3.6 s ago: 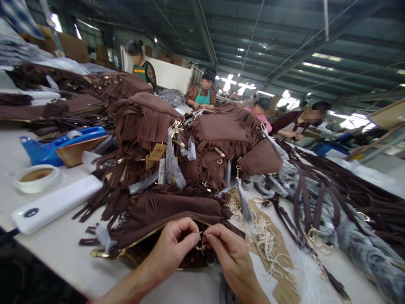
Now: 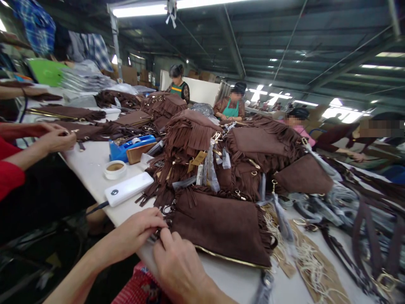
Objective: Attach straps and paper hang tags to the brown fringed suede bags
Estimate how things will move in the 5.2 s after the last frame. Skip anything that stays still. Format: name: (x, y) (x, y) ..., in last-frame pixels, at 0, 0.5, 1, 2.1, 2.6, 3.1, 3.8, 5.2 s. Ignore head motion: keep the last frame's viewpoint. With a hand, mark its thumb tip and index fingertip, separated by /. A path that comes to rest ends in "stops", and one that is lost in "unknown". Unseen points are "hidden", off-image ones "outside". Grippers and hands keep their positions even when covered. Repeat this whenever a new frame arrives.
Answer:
brown fringed suede bag: (216, 225) (212, 220) (214, 220) (197, 212) (197, 211) (201, 212) (197, 215) (202, 217)
left hand: (156, 227)/(166, 235) (167, 231)/(165, 239) unknown
right hand: (157, 253)/(156, 246) (158, 250)/(165, 245) (261, 288)/(262, 298) (266, 289)/(268, 248) outside/(270, 269) outside (296, 268)/(283, 261) (352, 227)/(334, 231)

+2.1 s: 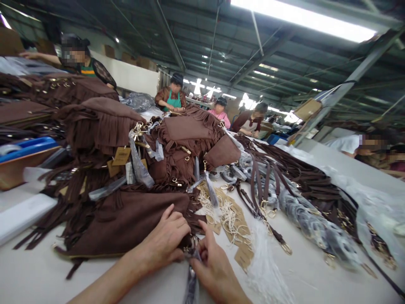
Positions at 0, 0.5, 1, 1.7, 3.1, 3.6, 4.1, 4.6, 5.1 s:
paper hang tag with string: hidden hidden hidden hidden (228, 199) (224, 195) (229, 197) (199, 236) (215, 233)
left hand: (183, 252)/(189, 242) (178, 258)/(195, 242) (175, 260)/(192, 255) (178, 261)/(190, 255) (196, 221)/(195, 224) (179, 197)/(174, 204) (173, 214)/(173, 200) (201, 216)/(205, 218) (189, 259)/(189, 257)
right hand: (196, 262)/(199, 224) (218, 269)/(200, 241) (241, 243)/(237, 247) (219, 228)/(212, 227) (234, 187)/(228, 194) (228, 184)/(222, 191) (232, 190)/(228, 197) (200, 223)/(195, 218) (215, 238)/(214, 247)

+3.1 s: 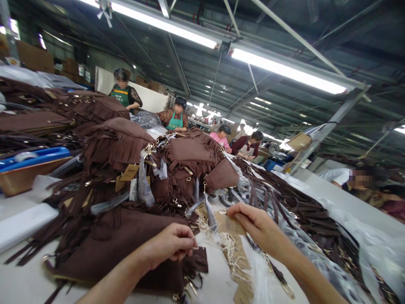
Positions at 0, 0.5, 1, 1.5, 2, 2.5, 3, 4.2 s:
brown fringed suede bag: (123, 247) (123, 247) (123, 247) (123, 247) (128, 243) (131, 243) (129, 243) (127, 246)
paper hang tag with string: (229, 225) (225, 220) (230, 224) (200, 263) (214, 263) (211, 268) (209, 277) (212, 270)
left hand: (198, 246)/(195, 249) (183, 219)/(176, 225) (174, 237)/(175, 222) (203, 241)/(206, 244) (186, 292)/(186, 289) (182, 282)/(190, 284) (180, 276)/(188, 284) (185, 278)/(185, 288)
right hand: (236, 213)/(229, 220) (229, 209)/(223, 216) (233, 216)/(229, 223) (201, 248)/(196, 243) (214, 268)/(213, 279) (200, 280)/(193, 280) (198, 276)/(194, 284) (192, 280)/(192, 292)

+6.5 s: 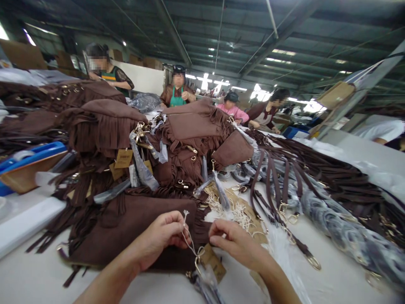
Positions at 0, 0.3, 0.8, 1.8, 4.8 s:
brown fringed suede bag: (130, 230) (130, 230) (130, 230) (130, 230) (146, 84)
paper hang tag with string: (213, 263) (211, 262) (213, 253) (206, 253) hidden
left hand: (191, 227)/(184, 231) (191, 224)/(185, 229) (190, 222)/(184, 227) (191, 249)/(203, 235) unknown
right hand: (213, 244)/(209, 245) (215, 265)/(208, 254) (210, 256)/(211, 254) (206, 239)/(206, 244) (125, 8)/(130, 52)

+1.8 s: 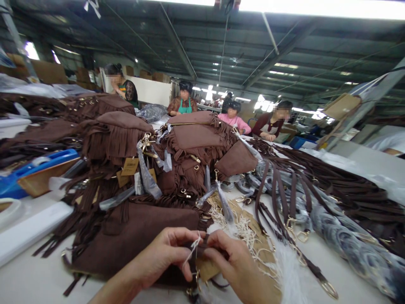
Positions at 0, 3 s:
brown fringed suede bag: (133, 239) (155, 99)
right hand: (208, 252)/(207, 257) (142, 43)/(143, 75)

